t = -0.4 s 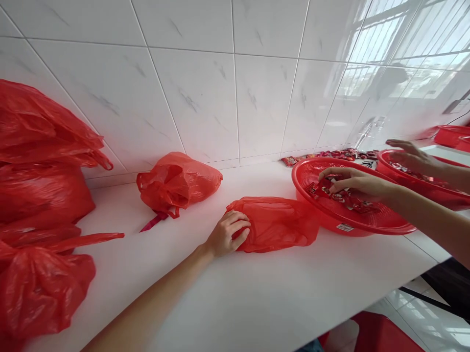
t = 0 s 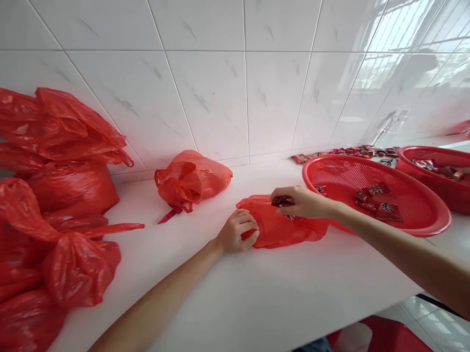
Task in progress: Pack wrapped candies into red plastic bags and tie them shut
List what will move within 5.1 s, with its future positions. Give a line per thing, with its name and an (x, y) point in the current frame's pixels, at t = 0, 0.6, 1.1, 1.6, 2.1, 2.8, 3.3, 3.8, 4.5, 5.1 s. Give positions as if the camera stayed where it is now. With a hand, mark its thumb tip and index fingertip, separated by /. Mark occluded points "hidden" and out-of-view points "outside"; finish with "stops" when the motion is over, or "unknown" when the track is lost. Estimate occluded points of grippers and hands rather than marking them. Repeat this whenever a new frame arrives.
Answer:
red plastic bag: (281, 224) (283, 225) (280, 220) (279, 217) (279, 217) (282, 218) (283, 218) (267, 214) (250, 209) (240, 221)
handful of wrapped candies: (283, 203) (265, 227) (264, 227) (265, 217) (270, 219) (272, 218) (272, 218) (272, 218) (242, 206) hidden
dark red wrapped candy: hidden hidden hidden hidden hidden (322, 191) (298, 194) hidden hidden hidden
left hand: (257, 230)/(258, 235) (253, 223)/(258, 221) (251, 227)/(256, 210) (249, 224)/(252, 202) (244, 219)/(252, 207) (246, 218)/(253, 209) (248, 217)/(253, 206) (229, 205)/(236, 190) (195, 173)/(197, 166) (251, 171)/(245, 148)
right hand: (278, 211)/(275, 207) (267, 208)/(265, 212) (268, 253)/(257, 230) (265, 219)/(261, 212) (274, 222)/(266, 210) (316, 193)/(325, 201) (290, 179)/(289, 176) (283, 232)/(286, 232) (305, 190)/(292, 190) (256, 161)/(256, 148)

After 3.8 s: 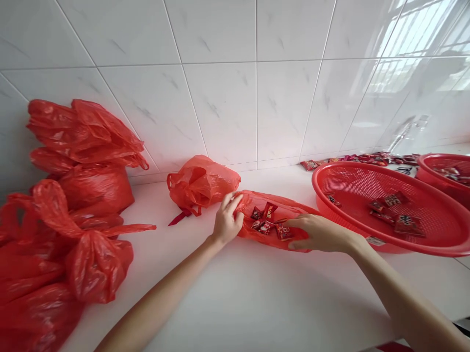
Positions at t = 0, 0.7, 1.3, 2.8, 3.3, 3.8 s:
red plastic bag: (275, 221) (260, 216) (250, 228) (238, 203) (250, 207) (252, 202)
handful of wrapped candies: (268, 222) (250, 212) hidden hidden hidden hidden
left hand: (237, 210)/(245, 195) (207, 178)/(209, 171) (262, 179)/(256, 156) (197, 159)/(202, 150) (222, 178)/(216, 171) (207, 161)/(209, 176)
right hand: (292, 241)/(295, 241) (316, 199)/(302, 198) (267, 169)/(267, 157) (260, 162)/(271, 164) (265, 157)/(279, 161) (280, 145)/(280, 151)

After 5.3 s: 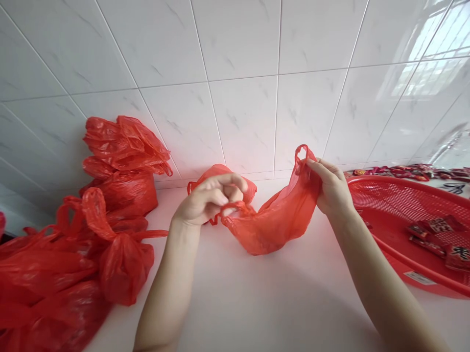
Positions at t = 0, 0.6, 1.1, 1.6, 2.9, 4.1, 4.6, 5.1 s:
red plastic bag: (272, 222) (267, 246) (261, 235) (277, 223) (274, 236) (278, 230) (278, 231) (272, 231)
left hand: (232, 202)/(244, 194) (275, 185)/(270, 173) (248, 168)/(248, 167) (250, 186)/(246, 164) (269, 193)/(270, 171) (273, 203)/(268, 177) (281, 210)/(282, 191) (271, 192)/(277, 187)
right hand: (305, 159)/(306, 169) (266, 187)/(269, 189) (264, 197)/(264, 207) (276, 171)/(273, 184) (256, 201)/(279, 217) (270, 187)/(263, 187) (270, 196)/(271, 205) (276, 194)/(264, 193)

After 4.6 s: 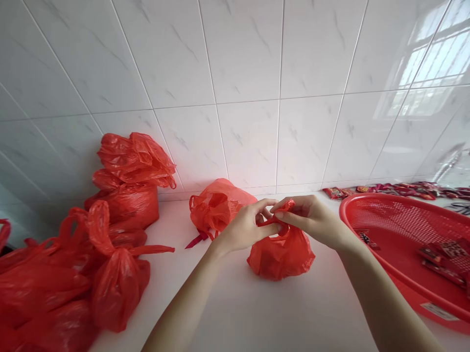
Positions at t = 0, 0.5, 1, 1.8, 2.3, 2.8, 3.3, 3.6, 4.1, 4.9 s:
red plastic bag: (281, 250) (275, 250) (269, 241) (264, 249) (294, 256) (294, 264) (249, 234) hidden hidden (75, 260)
red bag stuffed with spare bags: (219, 206) (219, 206) (219, 206) (219, 206) (219, 206) (219, 206) (219, 206) (219, 206) (219, 206) (249, 210)
left hand: (284, 228)/(285, 207) (274, 208)/(280, 204) (251, 196)/(251, 194) (254, 189)/(252, 188) (306, 231)/(300, 223) (307, 236)/(295, 242) (248, 190)/(246, 208) unknown
right hand: (273, 213)/(274, 223) (279, 211)/(267, 210) (287, 212)/(271, 211) (280, 203)/(270, 204) (285, 192)/(282, 203) (293, 188)/(296, 203) (323, 183)/(318, 178) (367, 171)/(365, 165) (366, 172)/(361, 167) (289, 227)/(272, 217)

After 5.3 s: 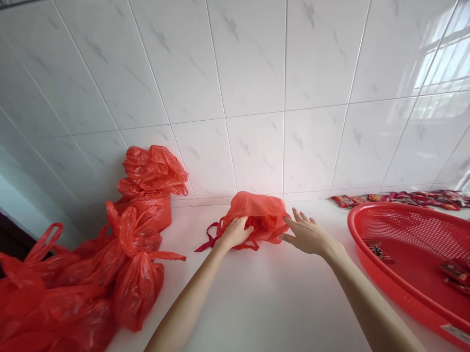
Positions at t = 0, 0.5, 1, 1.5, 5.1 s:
red plastic bag: hidden (257, 229) (256, 221) (261, 213) (259, 214)
left hand: (252, 228)/(255, 225) (248, 244)/(249, 224) (251, 211)/(253, 211) (246, 201)/(238, 211) unknown
right hand: (282, 235)/(282, 226) (281, 235)/(282, 215) (281, 238)/(275, 211) (282, 210)/(297, 225) (286, 204)/(292, 214)

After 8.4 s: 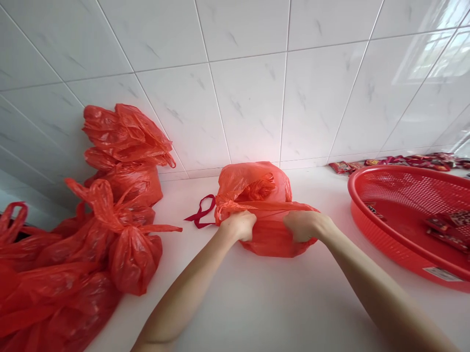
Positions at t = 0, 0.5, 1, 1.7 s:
red plastic bag: (272, 230) (272, 232) (286, 239) (279, 230)
left hand: (239, 242)/(247, 237) (240, 245)/(250, 241) (270, 230)/(279, 238) (243, 233)/(254, 231)
right hand: (294, 246)/(299, 238) (308, 238)/(296, 233) (304, 233)/(285, 230) (312, 234)/(301, 235)

